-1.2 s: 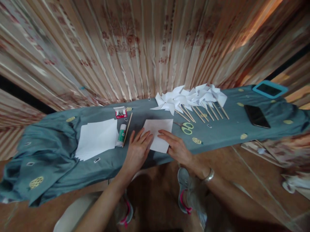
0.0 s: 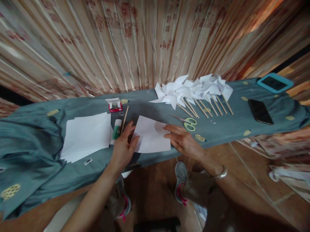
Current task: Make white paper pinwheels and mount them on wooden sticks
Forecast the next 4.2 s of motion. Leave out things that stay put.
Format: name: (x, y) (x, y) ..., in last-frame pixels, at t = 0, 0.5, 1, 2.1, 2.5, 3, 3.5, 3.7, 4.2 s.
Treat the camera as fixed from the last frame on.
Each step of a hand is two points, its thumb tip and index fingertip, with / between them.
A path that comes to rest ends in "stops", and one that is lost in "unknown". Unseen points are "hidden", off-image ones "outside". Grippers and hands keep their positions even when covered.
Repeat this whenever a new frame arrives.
square white paper sheet: (152, 135) (150, 134) (146, 129) (143, 132) (144, 131) (148, 131) (147, 131) (147, 132) (146, 134)
left hand: (139, 135)/(134, 121) (145, 145)/(144, 130) (147, 151)/(153, 138) (155, 159)/(152, 143) (155, 160)/(153, 143) (154, 160)/(153, 143) (153, 159)/(155, 144) (147, 161)/(149, 148) (133, 168)/(138, 156)
right hand: (170, 139)/(164, 139) (162, 132)/(159, 131) (155, 126)/(152, 121) (151, 126)/(147, 125) (150, 134)/(150, 126) (159, 128)/(163, 115) (163, 125)/(166, 115) (163, 126)/(166, 115) (166, 125)/(169, 114)

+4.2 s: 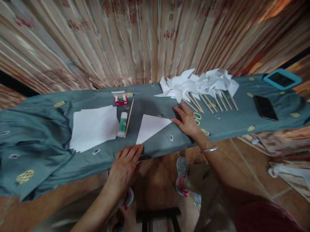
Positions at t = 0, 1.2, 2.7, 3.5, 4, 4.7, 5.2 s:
square white paper sheet: (151, 127) (155, 125) (160, 129) (162, 129) (160, 129) (158, 128) (159, 130)
left hand: (138, 159)/(143, 147) (143, 143)/(149, 134) (164, 154)/(169, 141) (156, 137)/(158, 135) (155, 135)/(153, 127) (153, 133)/(151, 125) (154, 134)/(153, 128)
right hand: (170, 118)/(173, 108) (155, 150)/(151, 146) (168, 123)/(167, 119) (168, 129)/(167, 125) (165, 126)/(164, 121) (165, 135)/(162, 127) (165, 131)/(162, 129)

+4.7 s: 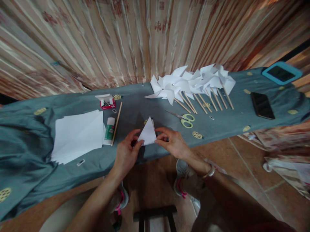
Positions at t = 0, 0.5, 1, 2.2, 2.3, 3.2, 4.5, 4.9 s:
left hand: (142, 140)/(140, 131) (144, 141)/(143, 133) (144, 140)/(144, 132) (145, 138)/(145, 130) (145, 138)/(145, 130) (144, 138)/(144, 131) (157, 159)/(157, 143) (156, 159)/(158, 144)
right hand: (156, 141)/(153, 133) (155, 137)/(152, 134) (156, 137)/(151, 132) (157, 133)/(153, 127) (159, 131)/(154, 123) (159, 129)/(153, 121) (160, 130)/(153, 122) (156, 131)/(153, 122)

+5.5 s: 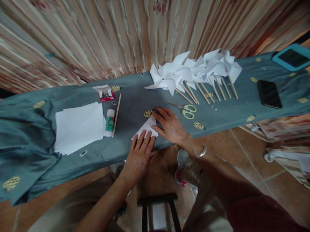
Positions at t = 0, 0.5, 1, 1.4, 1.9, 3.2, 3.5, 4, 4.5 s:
square white paper sheet: (148, 128) (148, 129) (148, 129) (148, 128) (147, 132) (152, 125) stops
left hand: (153, 153)/(154, 137) (145, 157)/(146, 141) (136, 156)/(140, 142) (134, 145)/(133, 132) (133, 133)/(132, 126) (150, 134)/(149, 129) stops
right hand: (152, 127)/(153, 115) (151, 135)/(153, 115) (154, 135)/(153, 114) (155, 130)/(154, 125) (158, 141)/(148, 139) (154, 134)/(149, 125) stops

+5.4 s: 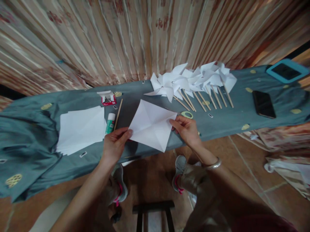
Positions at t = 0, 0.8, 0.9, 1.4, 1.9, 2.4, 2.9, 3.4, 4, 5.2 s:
square white paper sheet: (152, 125) (150, 130) (150, 130) (150, 130) (151, 133) (142, 114) (143, 112) (133, 109) (108, 96) (117, 100)
green-handled scissors: (185, 115) (185, 115) (185, 115) (185, 115) (183, 118) (187, 113) (181, 111) (173, 107) (138, 152) (142, 150)
left hand: (134, 131)/(132, 129) (145, 143)/(154, 137) (145, 143)/(154, 135) (146, 142)/(154, 136) (141, 136)/(136, 118) (130, 121)/(123, 105) (131, 121)/(124, 105) (134, 118)/(126, 106) (107, 107)/(99, 100) (117, 110)/(108, 100)
right hand: (168, 120)/(172, 126) (167, 126)/(168, 119) (167, 125)/(168, 114) (176, 125)/(169, 122) (186, 119)/(183, 117) (184, 115)/(185, 110) (164, 116)/(170, 101) (154, 111)/(159, 102) (141, 158)/(136, 148) (142, 154)/(137, 145)

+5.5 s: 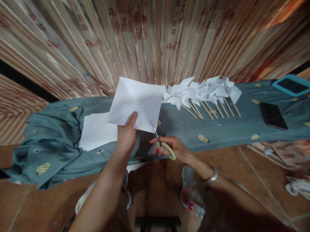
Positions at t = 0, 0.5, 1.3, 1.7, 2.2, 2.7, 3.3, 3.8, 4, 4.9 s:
square white paper sheet: (137, 104) (136, 104) (136, 104) (136, 104) (142, 107) (142, 107) (146, 109) (148, 110) stops
left hand: (137, 112)/(129, 105) (136, 113)/(129, 106) (137, 113)/(130, 107) (145, 117)/(135, 107) (151, 122)/(143, 114) (150, 122)/(143, 115) (153, 125)/(146, 120) (154, 126)/(148, 123) (155, 126)/(149, 124) (155, 127)/(150, 127)

